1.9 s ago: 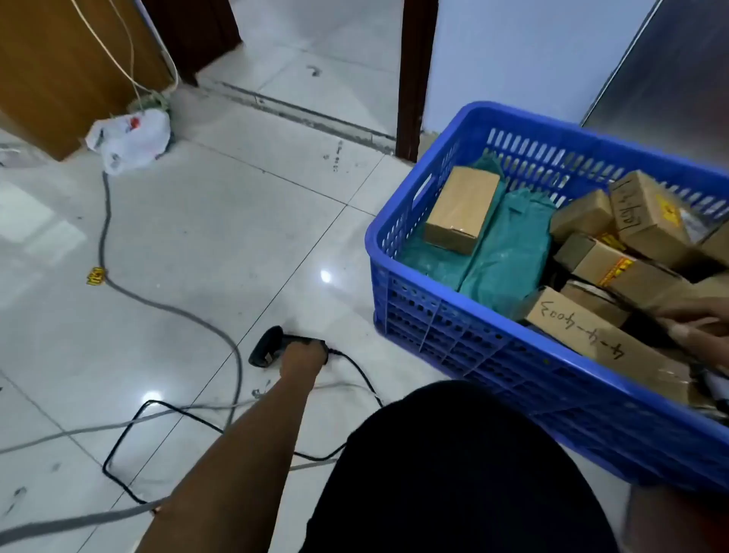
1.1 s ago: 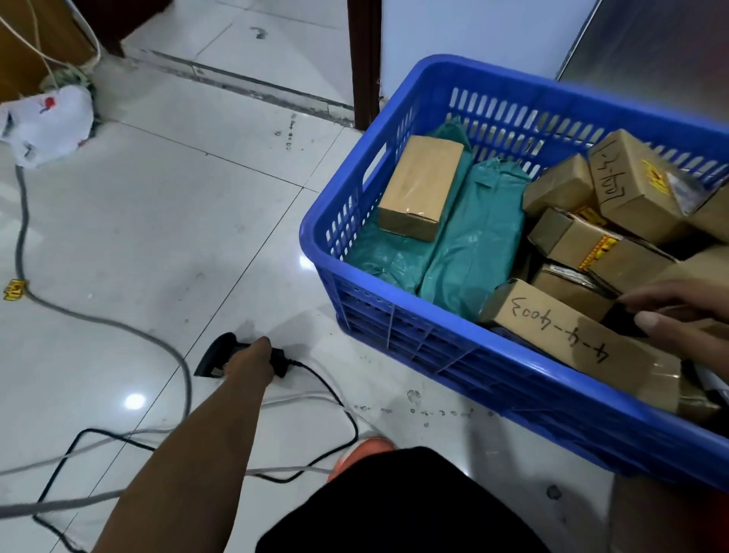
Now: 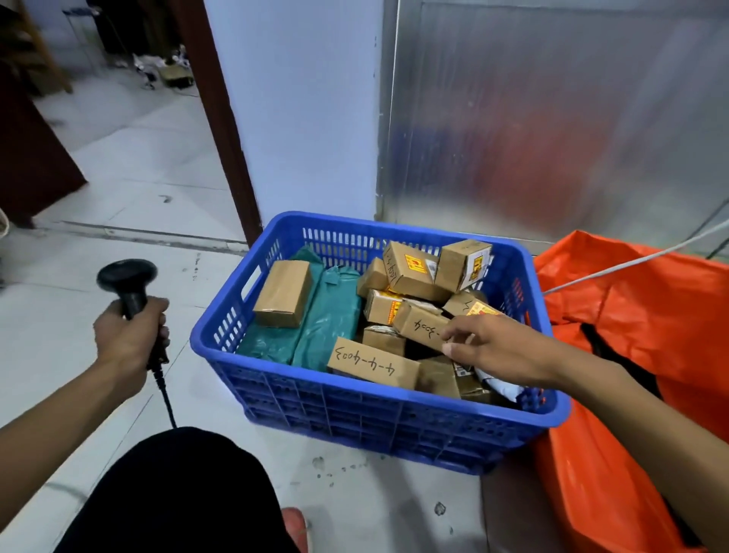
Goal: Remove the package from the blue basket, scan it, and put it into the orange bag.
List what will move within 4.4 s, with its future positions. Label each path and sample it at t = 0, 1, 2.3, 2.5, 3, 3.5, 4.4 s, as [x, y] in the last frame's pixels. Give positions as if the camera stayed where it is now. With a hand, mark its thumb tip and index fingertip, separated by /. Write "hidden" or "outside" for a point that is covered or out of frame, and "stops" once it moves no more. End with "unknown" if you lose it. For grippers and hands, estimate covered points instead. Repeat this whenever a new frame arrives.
black handheld barcode scanner: [129, 285] [242, 225] [384, 234] [387, 230] [388, 226] [396, 234] [436, 248]
small cardboard box with yellow sticker and white label: [474, 309] [474, 309] [474, 309] [480, 318] [503, 328] [484, 320] [479, 307]
cardboard box marked 4-3-3004: [426, 327] [468, 336] [456, 313] stops
left hand: [163, 300]/[152, 305] [262, 255]/[260, 256] [400, 260]/[395, 260] [400, 255]/[397, 255] [401, 254]/[398, 252] [409, 261]/[404, 260] [439, 276]/[433, 274]
right hand: [441, 345]/[438, 345] [464, 349]/[461, 350] [497, 341]/[519, 305] [502, 334]/[512, 322] [511, 302]/[532, 309] [501, 301]/[499, 306] [495, 340]/[515, 275]

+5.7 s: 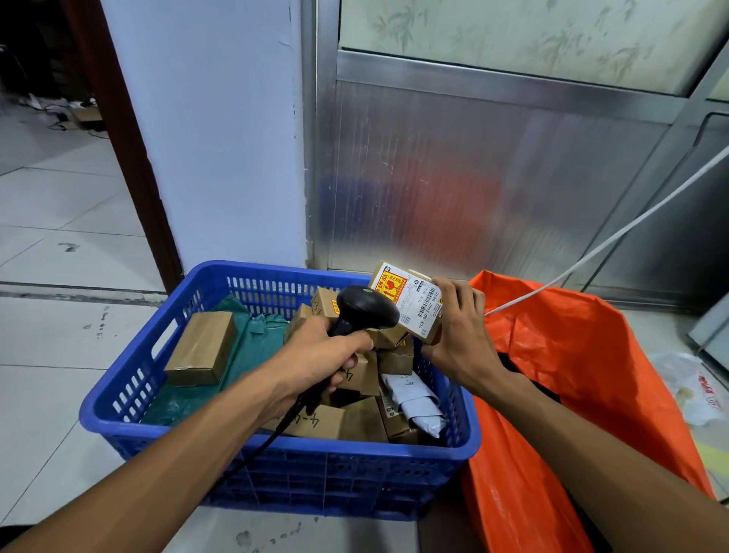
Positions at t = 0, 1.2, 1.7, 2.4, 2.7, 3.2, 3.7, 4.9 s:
black handheld barcode scanner: [362, 311] [364, 314] [363, 314] [362, 322] [364, 340] [362, 340] [356, 330] [369, 336]
small cardboard box with yellow sticker and white label: [407, 301] [405, 300] [405, 301] [387, 347] [385, 364] [384, 368] [390, 359] [532, 419]
left hand: [373, 341]/[364, 349] [372, 345]/[365, 355] [374, 346]/[366, 358] [352, 355]/[347, 353] [346, 373]/[340, 374] [343, 372]/[336, 371] [352, 362]/[346, 356] [369, 365]/[361, 361]
right hand: [413, 340]/[432, 278] [407, 340]/[430, 278] [409, 340]/[430, 277] [408, 372]/[399, 323] [416, 387]/[393, 334] [420, 390]/[395, 326] [424, 386]/[407, 324] [537, 425]/[551, 420]

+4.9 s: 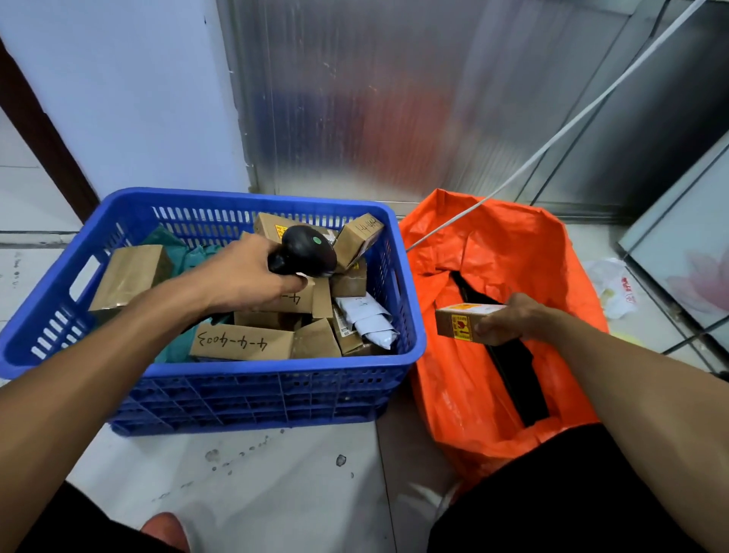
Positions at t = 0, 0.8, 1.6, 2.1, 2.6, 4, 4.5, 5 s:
black handheld barcode scanner: [304, 252] [311, 260] [309, 247] [277, 230] [229, 216] [197, 189] [233, 198] [261, 207]
small cardboard box with yellow sticker and white label: [472, 323] [466, 351] [475, 369] stops
cardboard box marked 4-3-3004: [285, 298] [285, 298] [285, 298] [285, 298] [285, 298] [262, 291] [318, 260] [359, 241]
left hand: [306, 282]/[297, 278] [315, 288]/[305, 286] [315, 269]/[304, 272] [283, 257]/[271, 261] [237, 244]/[224, 251] [206, 219]/[198, 222] [239, 226]/[234, 207] [267, 240]/[260, 231]
right hand: [477, 328]/[490, 323] [460, 367]/[494, 354] [463, 397]/[517, 387] [463, 284]/[477, 293] [342, 284]/[346, 289] [252, 316]/[275, 269] [306, 259]/[318, 280] [376, 220]/[361, 252]

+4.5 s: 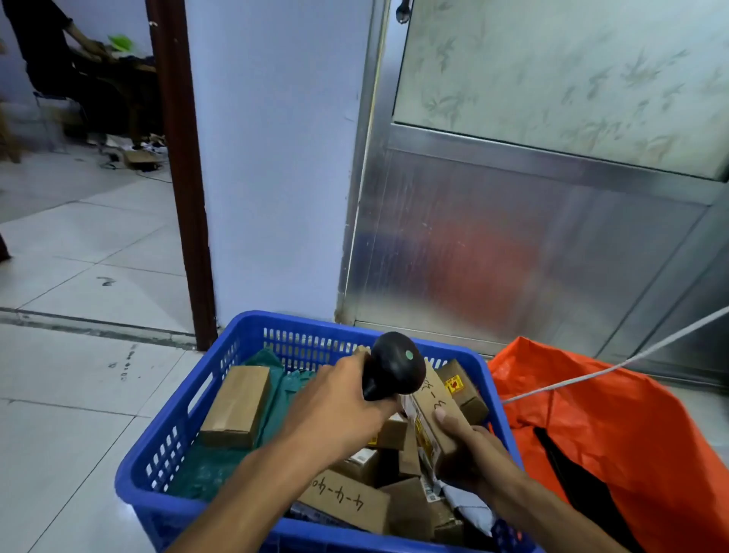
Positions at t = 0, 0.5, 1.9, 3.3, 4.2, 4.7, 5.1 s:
black handheld barcode scanner: [394, 366] [418, 378] [445, 395] [436, 395] [464, 423] [460, 423] [457, 423]
cardboard box marked 4-3-3004: [436, 420] [492, 413] [501, 422] [598, 430] [595, 526] outside outside
left hand: [398, 395]/[392, 373] [422, 413]/[414, 401] [461, 428]/[445, 451] [448, 431]/[441, 436] [473, 457]/[466, 461] [469, 458]/[467, 458] [466, 457]/[462, 459]
right hand: [430, 421]/[429, 438] [514, 397]/[489, 422] [515, 399]/[494, 419] [596, 411]/[582, 417] [572, 510]/[596, 517] outside outside

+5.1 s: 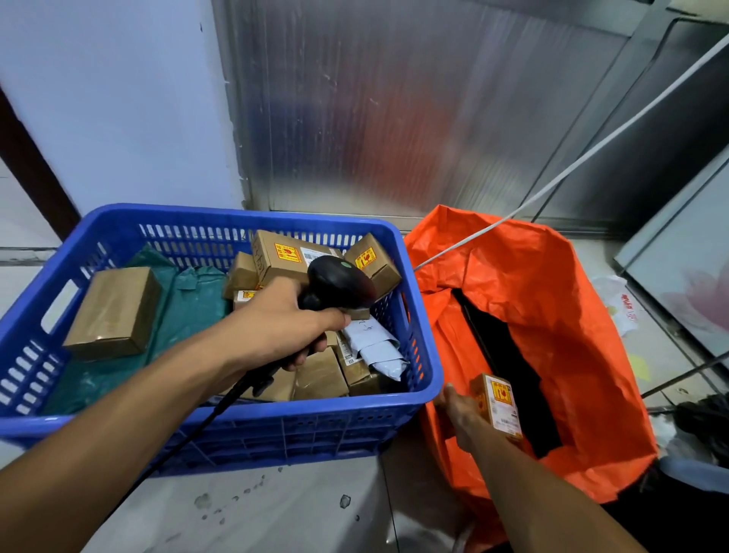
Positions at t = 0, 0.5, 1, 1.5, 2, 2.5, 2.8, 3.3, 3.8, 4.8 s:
black handheld barcode scanner: [336, 285] [318, 274] [295, 252] [296, 249] [291, 247] [302, 260] [311, 264] [321, 266] stops
cardboard box marked 4-3-3004: [447, 413] [456, 438] stops
cardboard box marked 4-4-4003: [268, 385] [268, 385] [268, 385] [239, 384] [263, 363] [347, 317] [362, 298] [369, 294] [369, 301] [395, 287]
left hand: [347, 317]/[342, 319] [331, 307]/[326, 311] [310, 287]/[303, 296] [306, 283]/[299, 292] [299, 281]/[295, 292] [312, 292]/[307, 294] [321, 294]/[308, 307] [334, 298]/[313, 313] [334, 302]/[311, 318] [331, 302]/[316, 315]
right hand: [449, 384]/[439, 402] [450, 329]/[440, 326] [287, 354]/[284, 342] [244, 402]/[255, 355] [284, 361]/[297, 340] [367, 310]/[382, 307] [377, 300]/[389, 305] [379, 295]/[392, 298] [379, 299]/[393, 297] [404, 287]/[414, 290]

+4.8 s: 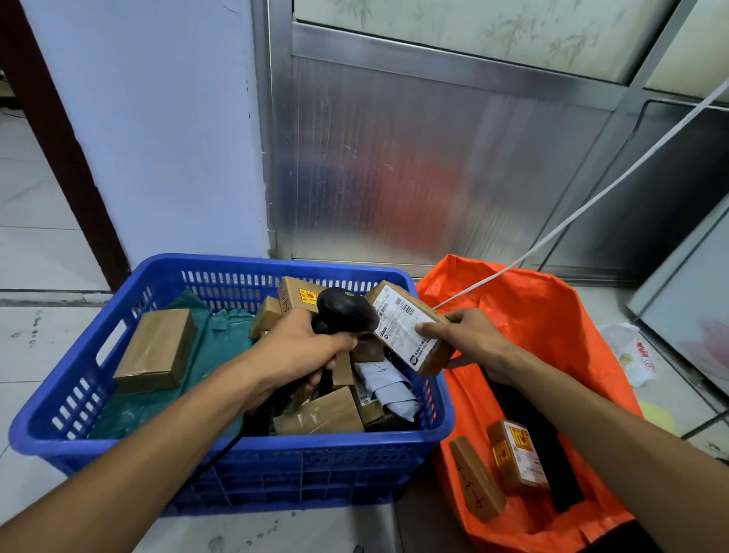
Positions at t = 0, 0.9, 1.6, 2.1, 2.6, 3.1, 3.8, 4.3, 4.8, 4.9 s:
black handheld barcode scanner: [344, 312] [344, 311] [346, 311] [349, 315] [344, 313] [332, 305] [327, 287] [325, 286] [327, 295] [327, 297]
cardboard box marked 4-4-4003: [408, 328] [493, 346] [489, 442] [481, 441] [474, 445] stops
left hand: [353, 340]/[341, 351] [353, 341]/[349, 348] [356, 339]/[348, 346] [357, 342]/[350, 352] [351, 339]/[343, 351] [338, 329]/[331, 345] [339, 308]/[332, 323] [334, 310]/[326, 323] [335, 319]/[326, 322] [337, 319]/[330, 320]
right hand: [416, 329]/[425, 332] [509, 356]/[511, 354] [499, 446]/[511, 417] [495, 451]/[499, 432] [461, 364]/[464, 357] [389, 342]/[405, 318] [367, 337]/[396, 305] [383, 320]/[412, 314] [400, 315]/[412, 329] [403, 317]/[408, 334]

